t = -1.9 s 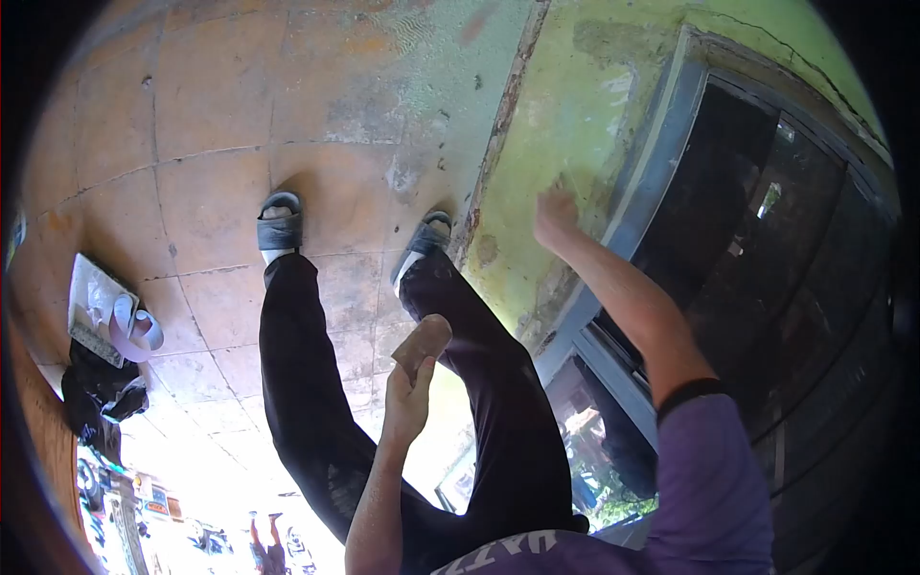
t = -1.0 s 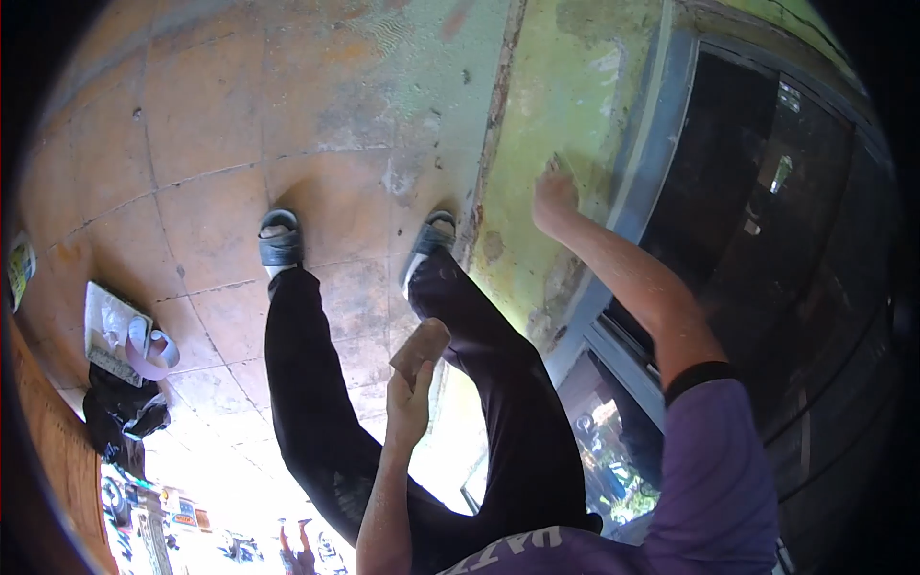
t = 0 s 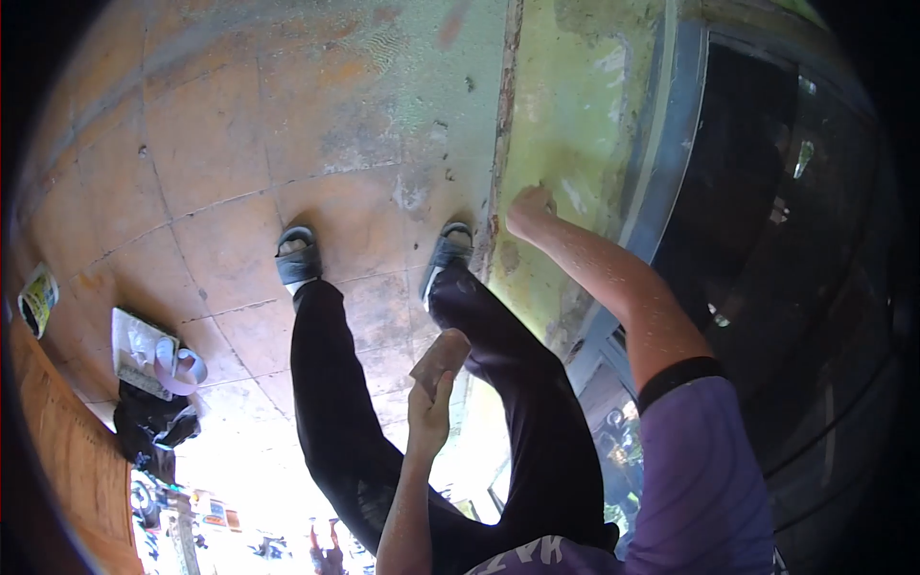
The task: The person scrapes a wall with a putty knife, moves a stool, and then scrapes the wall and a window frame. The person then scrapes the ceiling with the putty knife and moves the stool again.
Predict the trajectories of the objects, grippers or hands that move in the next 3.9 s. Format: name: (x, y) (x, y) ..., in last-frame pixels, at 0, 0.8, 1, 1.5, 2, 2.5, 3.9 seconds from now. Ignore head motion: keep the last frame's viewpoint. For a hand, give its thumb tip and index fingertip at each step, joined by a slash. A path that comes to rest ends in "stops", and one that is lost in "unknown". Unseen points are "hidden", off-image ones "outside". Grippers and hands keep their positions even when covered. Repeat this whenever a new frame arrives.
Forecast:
putty knife: (540, 191) (557, 247) (561, 263) (556, 282) (558, 224) (553, 226) (579, 245)
piece of sandpaper: (441, 358) (455, 362) (457, 363) (451, 370) (450, 370) (449, 372) (457, 369)
left hand: (449, 374)/(444, 353) (461, 375)/(452, 359) (465, 376)/(454, 360) (458, 382)/(449, 366) (457, 385)/(449, 367) (457, 387)/(447, 370) (463, 384)/(456, 369)
right hand: (531, 230)/(532, 210) (562, 232)/(554, 232) (566, 244)/(562, 233) (571, 248)/(563, 242) (560, 221)/(558, 219) (564, 212)/(552, 215) (582, 236)/(576, 232)

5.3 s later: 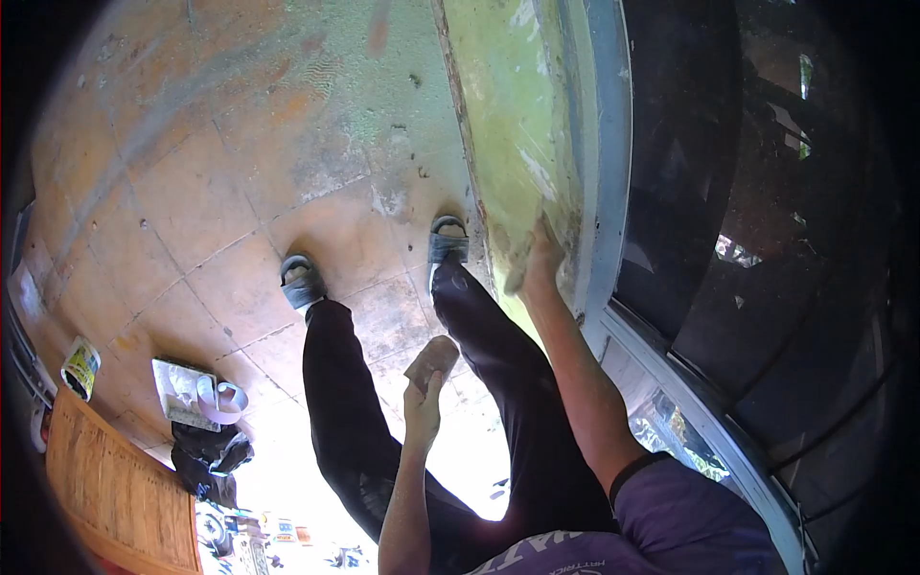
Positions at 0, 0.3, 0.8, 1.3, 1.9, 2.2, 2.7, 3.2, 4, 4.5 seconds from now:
putty knife: (530, 244) (501, 192) (518, 227) (640, 467) (557, 478) (584, 422) (439, 546) (112, 512) (332, 24) (552, 171)
piece of sandpaper: (433, 361) (432, 360) (403, 414) outside hidden hidden hidden hidden hidden hidden
left hand: (439, 374)/(433, 360) (437, 373)/(431, 357) (411, 426)/(402, 401) outside unknown
right hand: (535, 217)/(532, 212) (511, 171)/(514, 174) (513, 200)/(507, 202) (634, 475)/(628, 439) (555, 467)/(545, 454) (586, 396)/(558, 352) (491, 538)/(454, 464) (119, 524)/(114, 465) (375, 5)/(412, 35) (564, 178)/(566, 181)

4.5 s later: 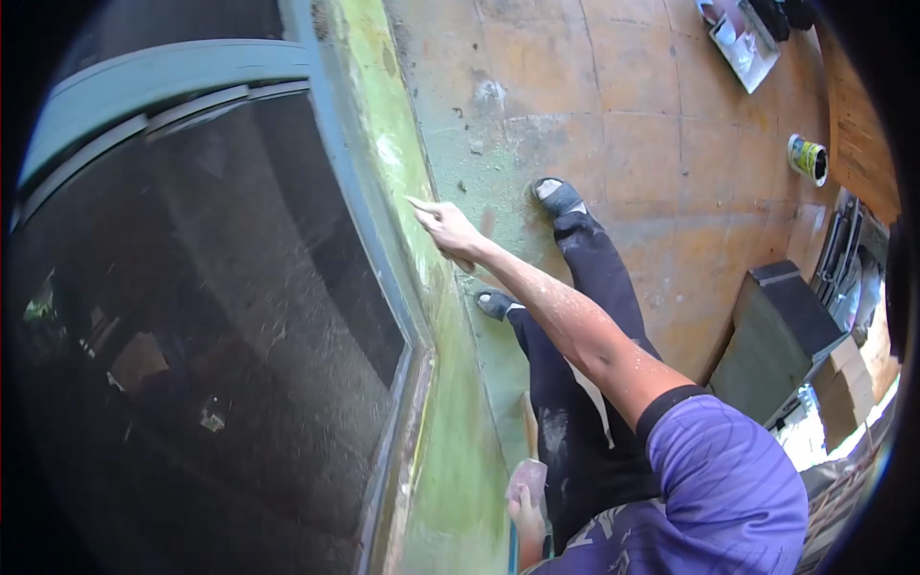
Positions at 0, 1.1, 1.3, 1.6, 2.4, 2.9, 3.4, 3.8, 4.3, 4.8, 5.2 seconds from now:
putty knife: (425, 213) (408, 187) (409, 209) (410, 218) (407, 201) (443, 284) (616, 344) (735, 323) (696, 531) hidden hidden
piece of sandpaper: (528, 480) (517, 453) (524, 454) (526, 451) (535, 451) (538, 455) (542, 489) (548, 564) outside (657, 571) outside
left hand: (521, 486)/(523, 478) (511, 459)/(512, 452) (517, 459)/(518, 451) (519, 459)/(521, 452) (527, 459)/(530, 450) (534, 462)/(534, 451) (543, 500)/(540, 486) outside/(537, 557) outside/(613, 570) (660, 574)/(653, 569) outside
right hand: (420, 214)/(405, 200) (411, 189)/(398, 177) (413, 209)/(400, 192) (413, 218)/(399, 199) (411, 200)/(398, 186) (430, 284)/(455, 291) (621, 367)/(593, 322) (730, 346)/(711, 316) (698, 541)/(697, 515) unknown

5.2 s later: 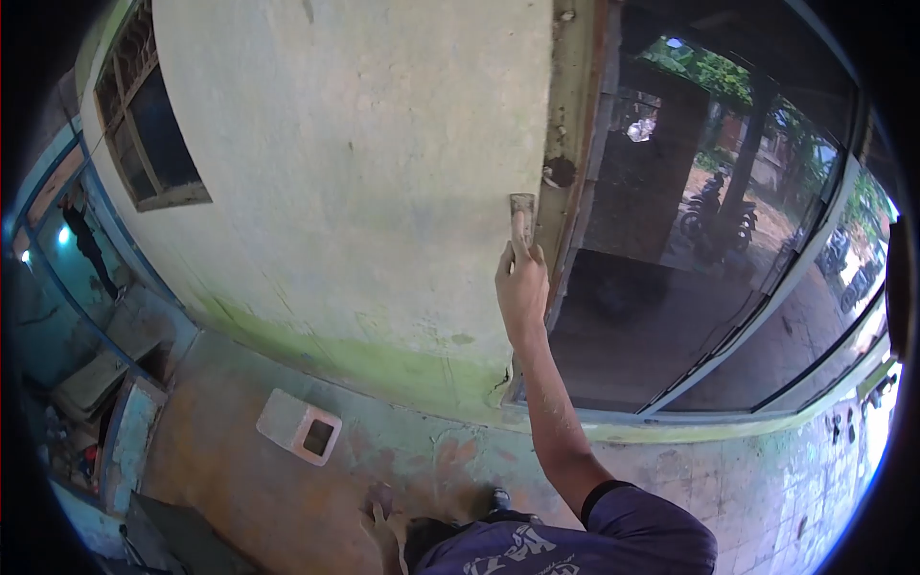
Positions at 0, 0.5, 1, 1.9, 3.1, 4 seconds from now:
putty knife: (522, 224) (471, 215) (459, 241) (474, 409) (489, 340) (458, 333)
piece of sandpaper: (378, 499) (347, 468) (295, 438) (348, 353) (375, 308) (377, 330)
left hand: (377, 498)/(374, 490) (340, 470)/(342, 463) (293, 443)/(291, 437) (345, 351)/(341, 346) (373, 312)/(378, 308) (374, 331)/(371, 328)
right hand: (511, 251)/(518, 216) (468, 235)/(467, 204) (451, 263)/(458, 237) (478, 403)/(475, 405) (484, 334)/(505, 333) (456, 327)/(478, 324)

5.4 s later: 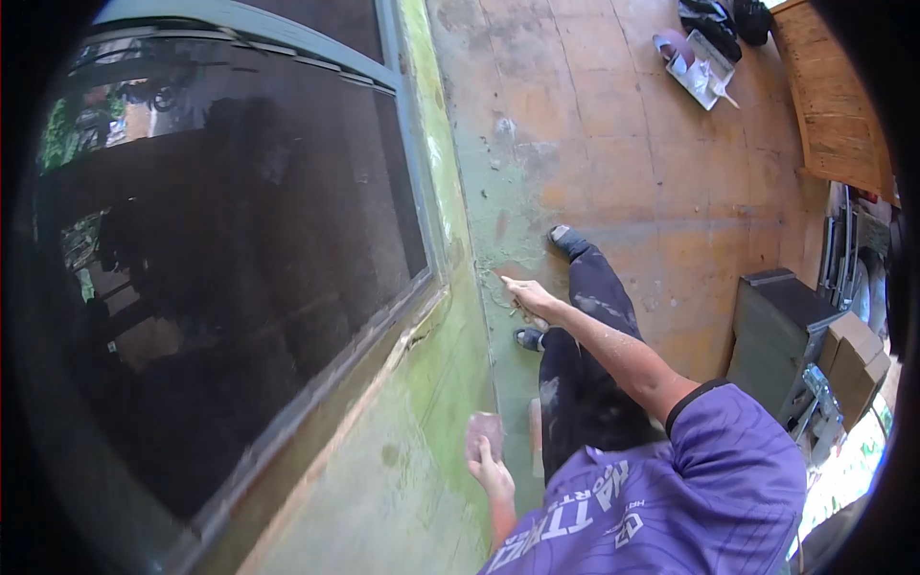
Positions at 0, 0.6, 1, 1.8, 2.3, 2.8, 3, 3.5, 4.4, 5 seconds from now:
putty knife: (512, 287) (461, 243) (460, 230) (461, 224) (462, 218) (457, 213) (454, 236) (488, 296) (544, 330) (600, 365)
piece of sandpaper: (484, 436) (522, 433) (527, 430) (542, 413) (549, 424) (552, 397) (552, 399) (547, 398) (649, 450) (714, 478)
left hand: (482, 438)/(478, 433) (522, 431)/(520, 435) (530, 429)/(526, 432) (544, 408)/(541, 415) (547, 424)/(542, 423) (551, 396)/(553, 398) (554, 396)/(551, 397) (549, 396)/(545, 397) (551, 438)/(510, 441) (715, 482)/(709, 495)
right hand: (509, 285)/(502, 277) (458, 242)/(455, 236) (461, 231)/(457, 225) (462, 226)/(458, 221) (461, 218)/(460, 215) (455, 212)/(455, 208) (456, 231)/(451, 225) (488, 297)/(479, 294) (591, 222)/(601, 223) (596, 368)/(605, 365)

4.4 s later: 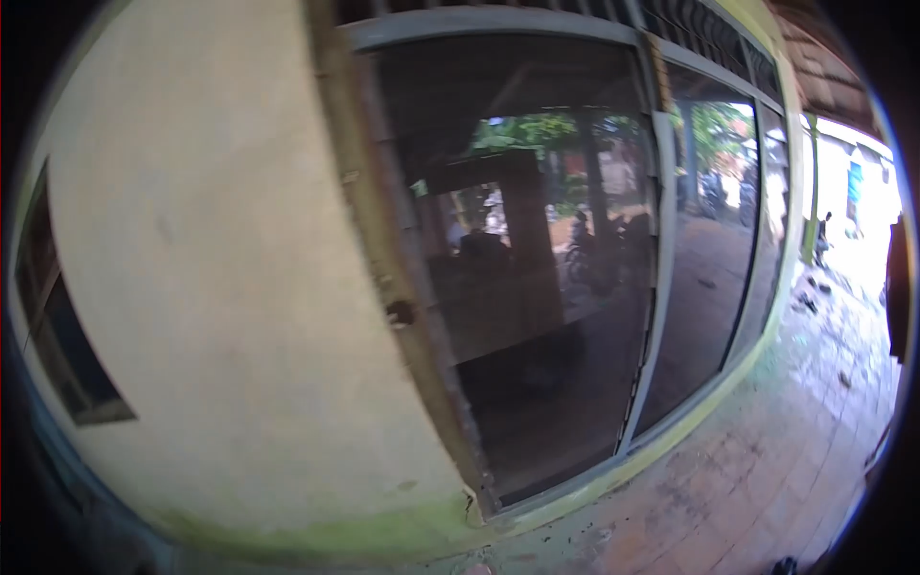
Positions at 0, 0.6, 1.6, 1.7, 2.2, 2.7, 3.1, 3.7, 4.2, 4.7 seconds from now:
putty knife: outside outside hidden hidden outside hidden hidden (137, 560) (125, 518) (126, 500)
piece of sandpaper: outside outside hidden hidden hidden hidden hidden hidden (87, 494) (93, 457)
right hand: (586, 572)/outside outside unknown

